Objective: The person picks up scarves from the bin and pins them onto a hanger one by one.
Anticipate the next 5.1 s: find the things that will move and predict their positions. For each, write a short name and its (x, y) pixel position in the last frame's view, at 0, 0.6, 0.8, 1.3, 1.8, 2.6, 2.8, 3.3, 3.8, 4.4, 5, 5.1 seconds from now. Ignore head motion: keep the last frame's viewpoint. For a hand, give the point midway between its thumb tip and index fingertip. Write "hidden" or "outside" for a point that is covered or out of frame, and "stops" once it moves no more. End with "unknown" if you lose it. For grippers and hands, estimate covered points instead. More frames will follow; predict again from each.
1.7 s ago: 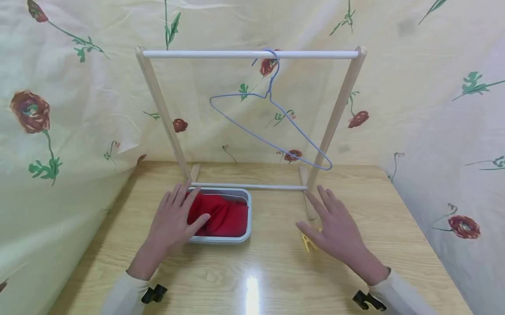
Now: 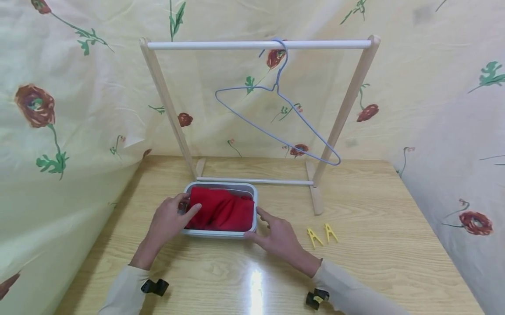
red scarf: (222, 210) (222, 210) (222, 210) (223, 210) (225, 210) (225, 210) (222, 209) (217, 207) (214, 198) (210, 187) (206, 174) (206, 172)
left hand: (203, 200) (210, 208) (213, 209) (212, 201) (222, 201) (218, 201) (215, 198) (205, 191) (199, 178) (194, 156) (186, 134) (186, 131)

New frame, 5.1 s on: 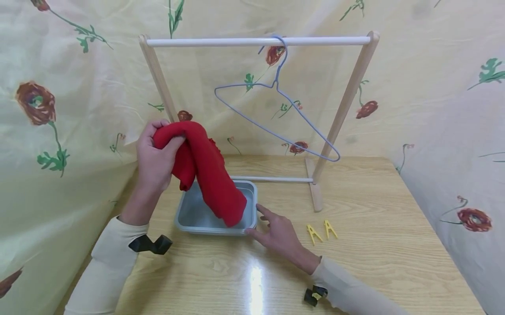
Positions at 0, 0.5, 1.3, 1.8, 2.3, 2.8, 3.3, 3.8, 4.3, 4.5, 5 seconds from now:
red scarf: (207, 169) (205, 172) (207, 177) (206, 178) (209, 177) (210, 175) (211, 175) (214, 169) (221, 164) (220, 162) (226, 140)
blue wire hanger: (276, 88) (276, 88) (276, 88) (276, 88) (276, 89) (278, 82) (284, 74) (289, 79) (289, 91) (287, 98) (282, 115)
left hand: (186, 129) (186, 130) (191, 140) (192, 140) (196, 137) (198, 135) (191, 131) (203, 130) (206, 126) (210, 125) (209, 104)
right hand: (259, 218) (276, 198) (310, 110) (302, 105) (298, 106) (301, 96) (310, 90) (316, 96) (315, 108) (314, 115) (309, 129)

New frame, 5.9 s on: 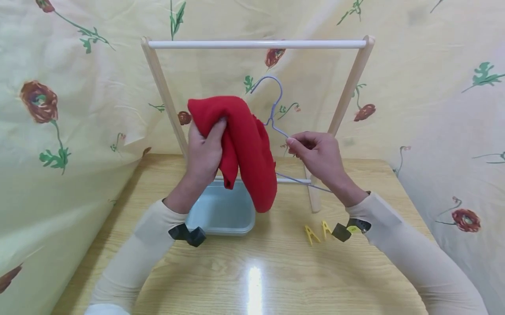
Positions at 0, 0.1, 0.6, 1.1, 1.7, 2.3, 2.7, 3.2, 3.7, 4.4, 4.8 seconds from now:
red scarf: (244, 146) (247, 155) (253, 164) (264, 168) (263, 172) (264, 179) (258, 178) (256, 184) stops
blue wire hanger: (271, 126) (270, 126) (268, 124) (262, 118) (261, 118) (259, 123) (263, 120) (260, 125) (260, 126) (261, 117) (258, 120)
left hand: (233, 114) (238, 121) (245, 133) (245, 131) (251, 131) (245, 130) (237, 131) (235, 138) (233, 144) (230, 145) (229, 145)
right hand: (295, 142) (295, 143) (293, 141) (289, 134) (289, 136) (289, 141) (292, 139) (290, 142) (290, 143) (293, 136) (290, 138)

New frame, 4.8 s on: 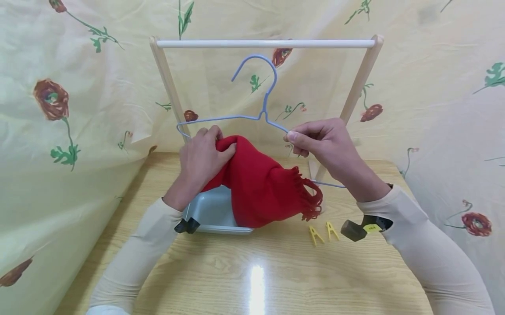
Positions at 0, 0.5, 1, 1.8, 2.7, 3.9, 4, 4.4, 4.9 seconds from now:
red scarf: (260, 184) (262, 188) (265, 192) (259, 173) (259, 186) (262, 184) (262, 181) (257, 173) (259, 174)
blue wire hanger: (264, 120) (262, 121) (261, 123) (253, 136) (256, 124) (247, 136) stops
left hand: (234, 145) (252, 151) (265, 171) (258, 129) (274, 155) (282, 133) (279, 129) (270, 117) (271, 118)
right hand: (296, 138) (293, 140) (293, 140) (286, 152) (289, 143) (282, 153) stops

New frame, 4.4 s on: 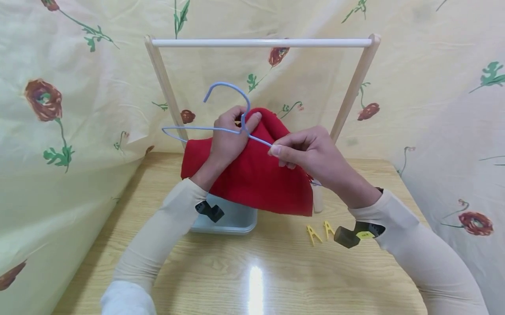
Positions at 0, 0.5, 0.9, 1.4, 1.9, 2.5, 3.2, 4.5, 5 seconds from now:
red scarf: (255, 172) (257, 174) (258, 186) (254, 195) (250, 200) (263, 197) (268, 191) (265, 192) (263, 187)
blue wire hanger: (245, 134) (245, 137) (251, 126) (254, 119) (250, 121) (250, 123) (265, 119) (268, 116) (274, 113)
left hand: (267, 116) (269, 117) (286, 140) (292, 166) (291, 185) (299, 178) (225, 146) (236, 167) (234, 173)
right hand: (281, 150) (280, 154) (284, 144) (287, 138) (284, 138) (285, 138) (296, 136) (298, 131) (301, 128)

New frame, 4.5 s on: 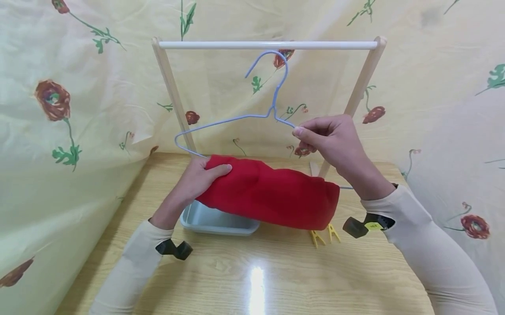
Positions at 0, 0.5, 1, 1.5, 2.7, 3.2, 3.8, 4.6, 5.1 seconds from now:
red scarf: (268, 192) (266, 188) (262, 185) (263, 184) (266, 181) (270, 184) (266, 194) (266, 192) (271, 200)
blue wire hanger: (272, 117) (278, 114) (277, 114) (281, 112) (279, 112) (275, 116) (267, 118) (263, 120) (260, 121)
left hand: (239, 168) (238, 174) (229, 171) (224, 168) (224, 173) (221, 162) (316, 173) (331, 182) (337, 188)

